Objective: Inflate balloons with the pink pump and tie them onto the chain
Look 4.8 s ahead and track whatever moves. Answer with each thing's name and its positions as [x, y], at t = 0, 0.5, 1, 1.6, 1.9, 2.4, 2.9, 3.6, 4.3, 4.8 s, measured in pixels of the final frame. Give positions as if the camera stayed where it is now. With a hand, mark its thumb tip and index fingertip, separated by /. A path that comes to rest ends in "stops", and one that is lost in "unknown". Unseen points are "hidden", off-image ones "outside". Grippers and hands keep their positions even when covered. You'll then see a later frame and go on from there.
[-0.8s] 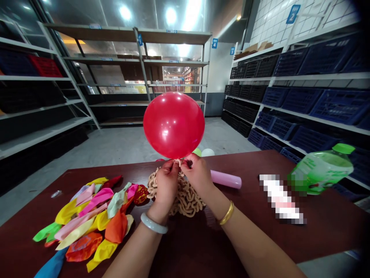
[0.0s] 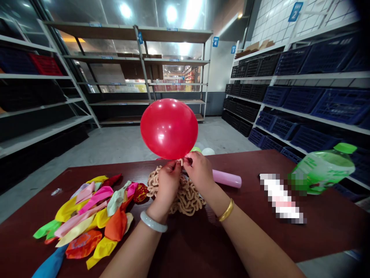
plain red inflated balloon: [169, 129] [165, 130] [167, 134] [178, 127] [177, 131] [172, 135] [172, 134] [172, 129] [172, 139] [171, 132]

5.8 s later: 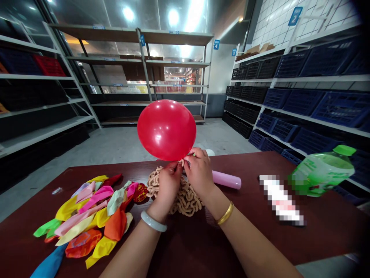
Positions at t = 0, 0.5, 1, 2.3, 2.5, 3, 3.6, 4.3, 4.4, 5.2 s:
plain red inflated balloon: [166, 130] [168, 134] [170, 135] [172, 130] [174, 132] [169, 133] [167, 132] [167, 134] [164, 129] [163, 129]
left hand: [182, 164]/[185, 167] [182, 164]/[187, 165] [184, 162]/[187, 166] [182, 162]/[180, 162] [183, 163]/[181, 162] [181, 162]/[180, 162] [182, 164]/[184, 170] [183, 164]/[183, 164] [182, 163]/[180, 162] [183, 163]/[183, 162]

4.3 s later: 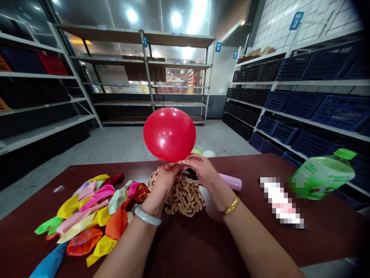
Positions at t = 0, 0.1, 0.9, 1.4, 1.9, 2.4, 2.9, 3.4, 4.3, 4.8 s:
plain red inflated balloon: [169, 134] [167, 129] [165, 130] [168, 129] [170, 129] [172, 133] [178, 136] [170, 133] [175, 137] [176, 141]

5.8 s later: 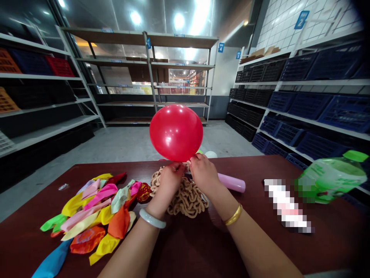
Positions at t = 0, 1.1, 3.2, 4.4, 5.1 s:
plain red inflated balloon: [176, 134] [168, 131] [169, 133] stops
left hand: [185, 165]/[186, 170] [185, 163]/[187, 164] [185, 163]/[184, 159] [188, 165]/[187, 164] [189, 165]/[189, 166]

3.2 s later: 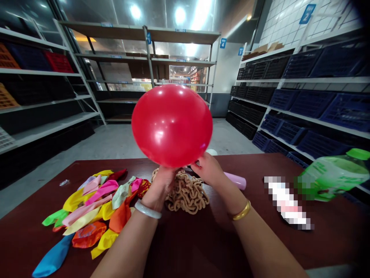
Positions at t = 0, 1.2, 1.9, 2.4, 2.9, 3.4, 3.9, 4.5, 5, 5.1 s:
plain red inflated balloon: [172, 126] [172, 129] [172, 127] [182, 136] [189, 130] [179, 121] [182, 123] [153, 127] [149, 148] [149, 148]
left hand: [186, 160]/[185, 156] [189, 162]/[188, 161] [189, 161]/[190, 163] stops
right hand: [192, 162]/[190, 162] [189, 157]/[187, 161] [188, 156]/[186, 159] [193, 156]/[187, 154] [191, 157]/[186, 160] [201, 152]/[195, 155] [189, 158]/[187, 160] [181, 145]/[184, 149] unknown

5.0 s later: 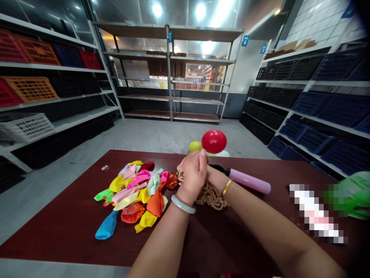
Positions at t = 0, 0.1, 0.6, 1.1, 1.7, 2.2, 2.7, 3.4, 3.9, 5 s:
red balloon with gold print: [172, 181] [172, 181] [192, 152] [214, 153] [185, 149] [182, 150] [187, 151] [189, 148] [190, 149] [185, 151]
pink hand pump: [244, 179] [244, 179] [244, 179] [244, 179] [235, 174] [225, 171] stops
left hand: [204, 151]/[207, 164] [206, 152]/[209, 166] [178, 148]/[189, 148] [218, 160]/[218, 154] [190, 147]/[192, 146] [185, 146]/[189, 146] [201, 147]/[202, 149] [202, 145]/[205, 143] [209, 148]/[211, 148] [210, 147]/[209, 151]

